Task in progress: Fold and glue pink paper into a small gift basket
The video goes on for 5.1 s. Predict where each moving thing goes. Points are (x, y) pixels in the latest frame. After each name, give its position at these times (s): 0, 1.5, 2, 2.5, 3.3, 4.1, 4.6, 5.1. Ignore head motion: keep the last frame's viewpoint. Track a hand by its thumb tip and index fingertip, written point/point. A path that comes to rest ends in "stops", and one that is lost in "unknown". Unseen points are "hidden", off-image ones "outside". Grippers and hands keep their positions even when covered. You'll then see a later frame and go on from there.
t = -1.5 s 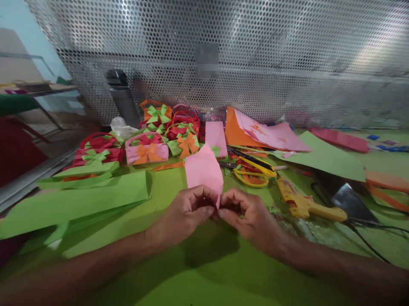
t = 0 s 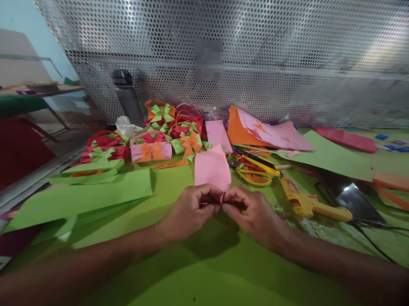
pink paper sheet: (213, 171) (213, 171) (213, 171) (213, 172) (209, 171) (203, 168) (209, 179) (220, 199)
left hand: (222, 209)/(226, 203) (223, 204)/(227, 202) (223, 204)/(227, 202) (222, 203)/(224, 204) (215, 202)/(221, 204) (205, 197)/(211, 190) (209, 223)/(211, 218) (216, 271)/(215, 259)
right hand: (225, 206)/(226, 208) (224, 205)/(223, 207) (224, 206)/(223, 208) (224, 206)/(223, 208) (231, 209)/(236, 220) (230, 202)/(227, 185) (239, 186)/(232, 177) unknown

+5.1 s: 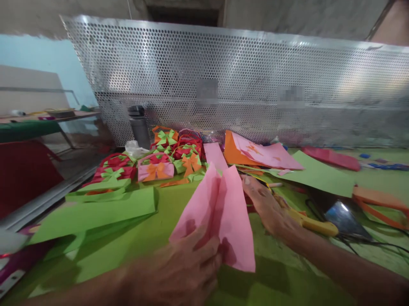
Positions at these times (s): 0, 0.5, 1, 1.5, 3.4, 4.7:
pink paper sheet: (217, 214) (212, 223) (210, 213) (218, 217) (190, 257) (194, 255)
yellow hot glue gun: (299, 219) (299, 219) (299, 219) (299, 219) (299, 219) (293, 188)
left hand: (213, 285)/(212, 274) (186, 193)/(181, 173) (184, 188)/(181, 193) (184, 196)/(184, 196) (182, 214)/(170, 216) (178, 211)/(166, 213)

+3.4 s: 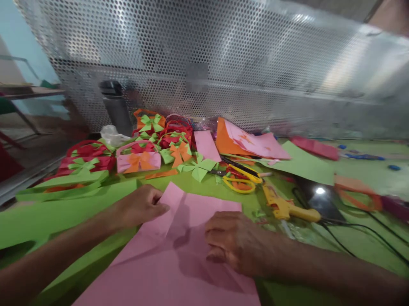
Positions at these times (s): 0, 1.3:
yellow hot glue gun: (281, 207) (288, 181)
right hand: (205, 261)/(217, 256) (275, 198)/(276, 200)

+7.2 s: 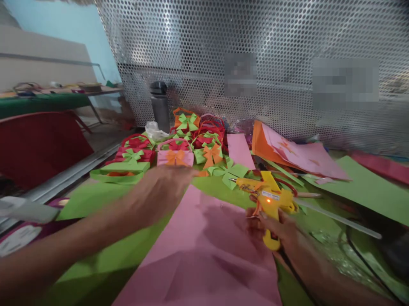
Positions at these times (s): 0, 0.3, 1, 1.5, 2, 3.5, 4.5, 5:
pink paper sheet: (204, 253) (212, 255) (222, 257) (229, 260) (228, 258) (229, 254) (229, 254) (230, 258)
left hand: (183, 192)/(194, 188) (183, 190)/(181, 201) (208, 198)/(206, 204) (220, 197)/(208, 203) (221, 206)/(209, 206) (207, 203)/(206, 204) (203, 201)/(218, 209) (216, 216)/(209, 219)
right hand: (257, 213)/(251, 211) (260, 213)/(254, 216) (259, 212)/(253, 217) (257, 214)/(251, 219) stops

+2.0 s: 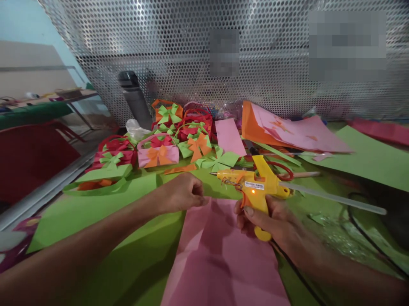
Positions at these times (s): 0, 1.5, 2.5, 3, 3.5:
left hand: (209, 201)/(197, 203) (195, 200)/(193, 201) (190, 198)/(208, 205) (204, 213)/(198, 216) (188, 235)/(202, 215)

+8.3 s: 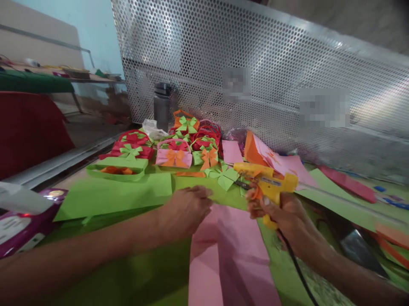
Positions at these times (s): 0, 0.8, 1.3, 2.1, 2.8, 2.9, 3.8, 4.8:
pink paper sheet: (230, 258) (225, 240) stops
yellow hot glue gun: (269, 184) (209, 177) (203, 187) (206, 188) (204, 189) (204, 189) (203, 189) (204, 185)
left hand: (210, 209)/(210, 213) (233, 215)/(236, 208) (229, 220)/(227, 217) (222, 224)/(222, 222) (219, 226)/(226, 225) (220, 229)/(225, 226) (221, 231)/(227, 226) (230, 224)/(232, 211)
right hand: (257, 198)/(249, 198) (256, 172)/(240, 174) (249, 176)/(244, 184) (245, 179)/(242, 188) (242, 180)/(241, 189) (243, 180)/(241, 188) (242, 180)/(241, 188) (230, 185)/(223, 191)

